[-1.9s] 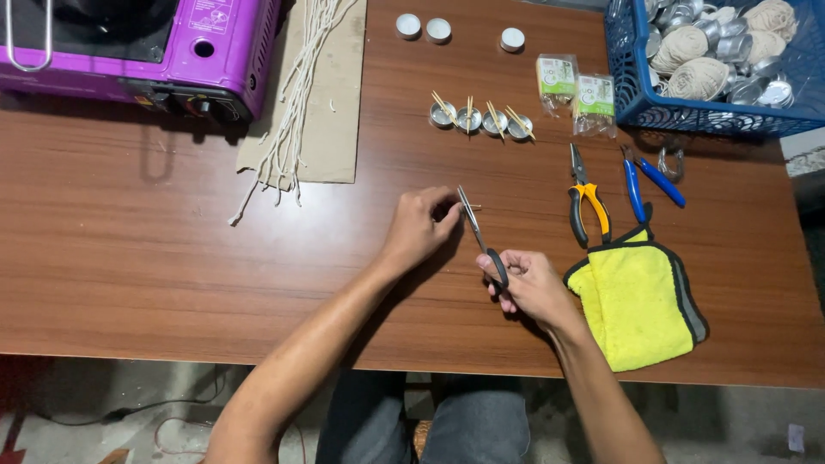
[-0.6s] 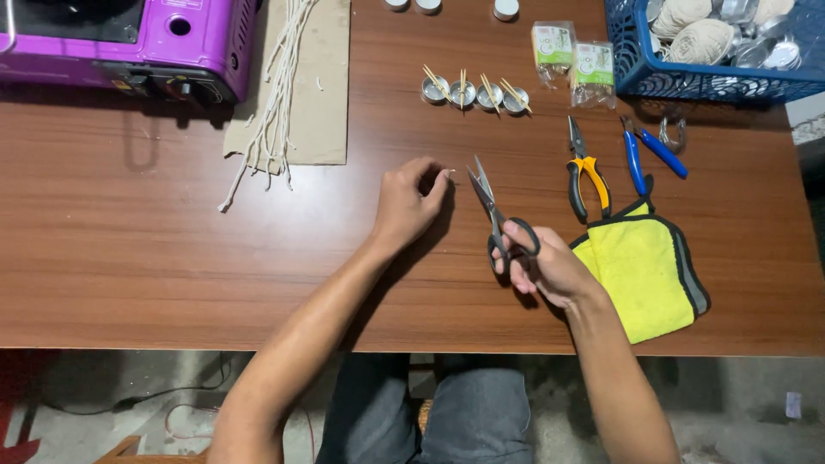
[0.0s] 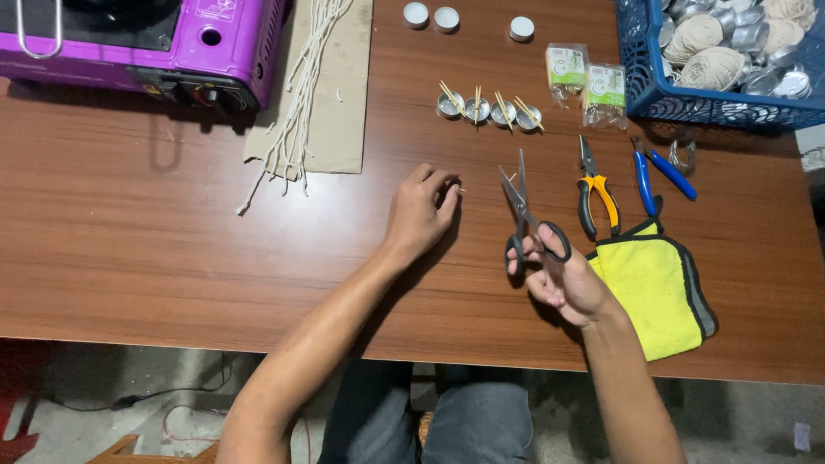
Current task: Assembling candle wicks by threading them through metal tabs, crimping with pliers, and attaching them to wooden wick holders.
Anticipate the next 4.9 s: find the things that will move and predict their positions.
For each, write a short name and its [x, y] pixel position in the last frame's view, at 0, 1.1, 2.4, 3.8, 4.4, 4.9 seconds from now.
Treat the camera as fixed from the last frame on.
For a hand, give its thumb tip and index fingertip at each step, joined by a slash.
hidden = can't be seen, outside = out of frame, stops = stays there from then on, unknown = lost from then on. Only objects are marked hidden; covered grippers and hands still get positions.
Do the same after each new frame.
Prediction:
black-handled scissors: [526, 214] [519, 206] [742, 204] [726, 205] stops
green-labelled toothpick packet: [605, 95] [605, 95] [605, 95] [605, 95] [601, 71] [604, 73]
left hand: [455, 190]/[457, 182] [461, 197]/[490, 163] [458, 184]/[447, 191] [442, 171]/[443, 170] stops
right hand: [544, 224]/[518, 252] [525, 245]/[561, 221] [723, 222]/[766, 234] [591, 134]/[585, 122] [571, 97]/[571, 89] [567, 94]/[564, 92]

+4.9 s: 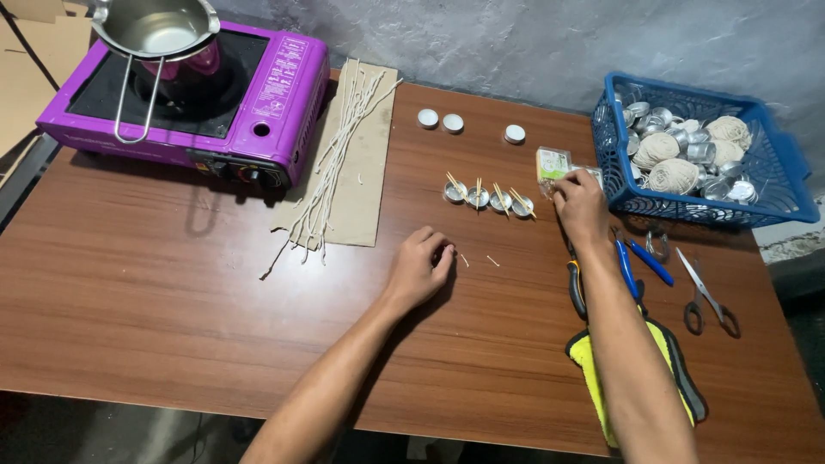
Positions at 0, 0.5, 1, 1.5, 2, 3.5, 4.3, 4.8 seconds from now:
pair of wooden toothpicks: hidden hidden hidden [571, 186] [527, 259] [375, 177] [407, 194] [481, 257]
left hand: [450, 248]/[448, 250] [449, 248]/[448, 249] [449, 247]/[449, 248] [448, 247]/[448, 248] [470, 264]/[473, 247] [362, 193]/[365, 190] [395, 205]/[397, 201] [469, 268]/[473, 263]
right hand: [556, 189]/[553, 187] [556, 187]/[560, 188] [572, 190]/[575, 190] [587, 197]/[586, 201] [548, 266]/[545, 264] [455, 281]/[456, 252] [481, 242]/[486, 237] [496, 266]/[502, 259]

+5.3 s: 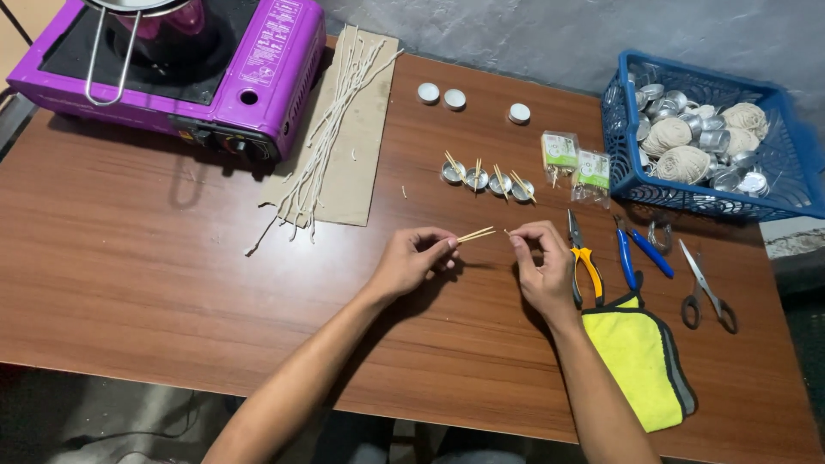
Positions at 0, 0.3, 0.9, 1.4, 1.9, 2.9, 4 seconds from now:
short wick piece: [507, 233] [495, 239] [487, 249] [485, 249] [482, 254] [475, 264] [487, 270]
pair of wooden toothpicks: [472, 236] [477, 244] [480, 250] [477, 250] [469, 260] [475, 262] [486, 266]
left hand: [456, 245]/[461, 241] [459, 251]/[466, 248] [463, 255]/[469, 251] [458, 255]/[465, 249] [458, 259]/[464, 253] [458, 272]/[468, 272] [470, 270]/[470, 269]
right hand: [517, 235]/[513, 235] [503, 240]/[501, 240] [481, 253]/[481, 254] [490, 254]/[495, 223] [476, 263]/[470, 259] [480, 267]/[475, 259] [490, 265]/[487, 264]

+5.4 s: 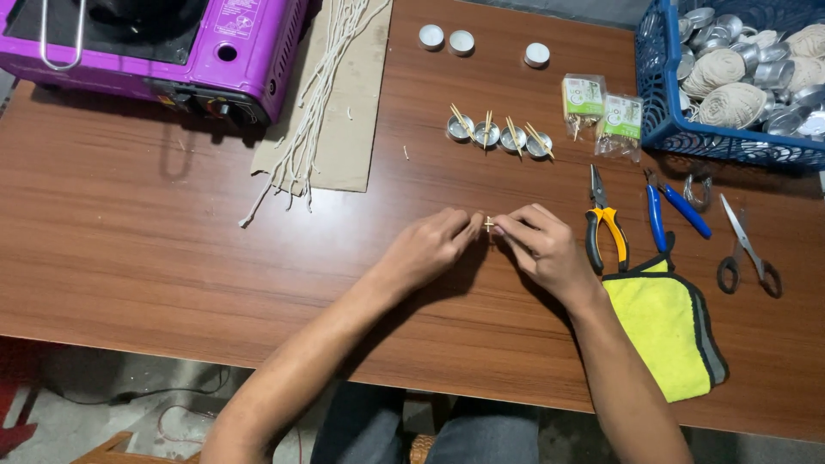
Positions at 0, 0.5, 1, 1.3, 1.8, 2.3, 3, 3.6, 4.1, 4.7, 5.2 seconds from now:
short wick piece: [489, 226] [485, 221] [482, 220] [482, 222] [478, 230] [472, 233] [479, 232] hidden hidden hidden hidden
pair of wooden toothpicks: [489, 224] [483, 224] [484, 222] [484, 224] [478, 229] [472, 231] [479, 231] [482, 226] [474, 222] stops
coil of thin wire: [697, 191] [697, 191] [697, 191] [697, 191] [697, 191] [697, 191] [697, 191] [697, 191] [697, 191] [695, 185] [756, 187]
left hand: [469, 233]/[477, 223] [467, 234]/[473, 224] [471, 232]/[476, 229] [471, 233]/[478, 230] [468, 231]/[480, 227] [463, 231]/[478, 231] [467, 245]/[466, 245] [464, 237]/[464, 243] [457, 234]/[456, 238] stops
right hand: [496, 229]/[489, 224] [485, 235]/[487, 215] [485, 234]/[488, 233] [483, 234]/[490, 236] [492, 231]/[482, 222] [484, 234]/[478, 227] [486, 231]/[482, 228] [503, 214]/[503, 198] [690, 195]/[689, 190] [702, 172]/[721, 175] [808, 170]/[805, 176]

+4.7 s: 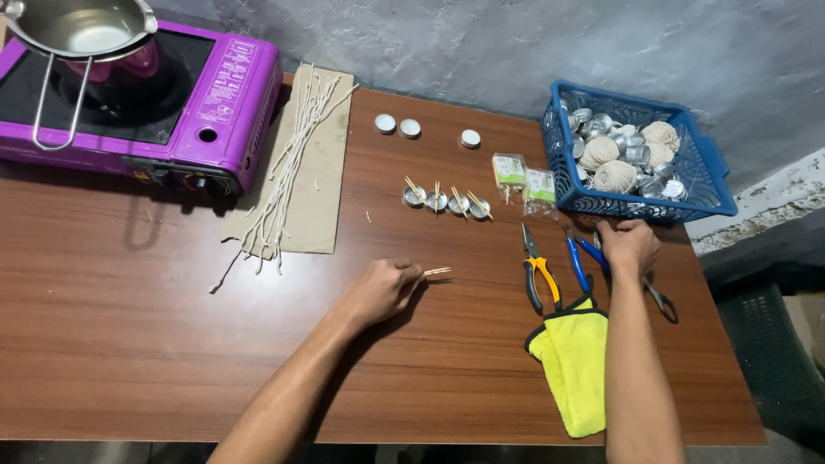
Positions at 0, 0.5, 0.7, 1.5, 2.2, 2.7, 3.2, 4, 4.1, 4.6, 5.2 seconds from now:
pair of wooden toothpicks: [433, 272] [432, 270] [431, 270] [431, 269] [445, 278] [447, 282] [447, 283] [452, 282] stops
coil of thin wire: [602, 236] [639, 234] [621, 240] [532, 271] [528, 282] stops
left hand: [420, 283]/[416, 289] [422, 277]/[416, 285] [420, 277]/[418, 283] [418, 279]/[423, 280] [431, 288]/[435, 288] [434, 291]/[444, 283] [435, 293]/[446, 282] [431, 292]/[443, 281] [432, 292]/[442, 282] [439, 283]/[447, 287] [436, 290]/[441, 281]
right hand: [606, 226]/[620, 227] [673, 221]/[671, 225] [647, 239]/[645, 234] [541, 260]/[537, 257] [464, 282]/[458, 265] [459, 286]/[449, 277] [460, 284]/[447, 277] [460, 284]/[450, 276] [461, 283]/[452, 275] [456, 285]/[448, 276] [471, 278]/[470, 263]

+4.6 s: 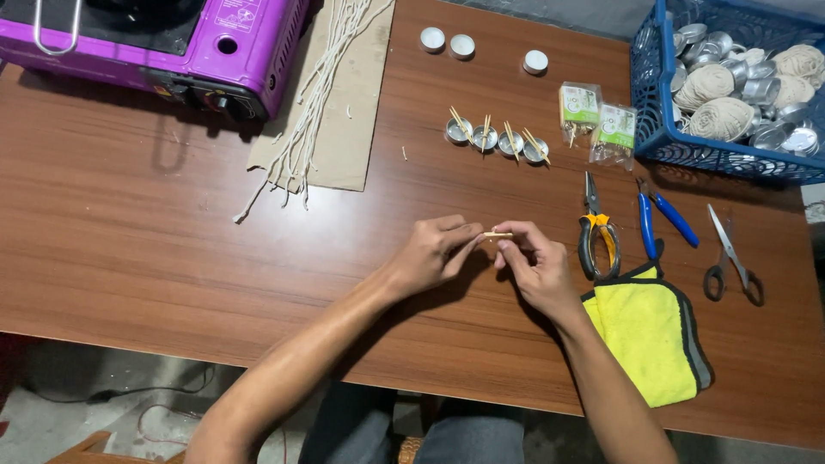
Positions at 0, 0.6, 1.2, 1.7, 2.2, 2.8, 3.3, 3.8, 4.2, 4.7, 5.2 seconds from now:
pair of wooden toothpicks: [496, 235] [499, 236] [493, 236] [494, 239] [496, 239] [490, 244] [493, 241] [489, 245] stops
left hand: [479, 239]/[487, 243] [475, 245]/[481, 236] [471, 247]/[485, 232] [471, 247]/[483, 235] [473, 248]/[486, 234] [479, 253]/[491, 251] [478, 248]/[491, 245] [478, 251]/[493, 248] [480, 247]/[493, 245] [480, 246]/[493, 239] [472, 254]/[486, 253]
right hand: [499, 242]/[490, 230] [517, 236]/[518, 219] [510, 248]/[499, 233] [501, 245]/[493, 236] [506, 243]/[502, 230] [498, 250]/[489, 237] [512, 245]/[503, 235] [503, 248]/[489, 237] [501, 246]/[487, 236] [498, 243]/[487, 237] [495, 247]/[487, 243]

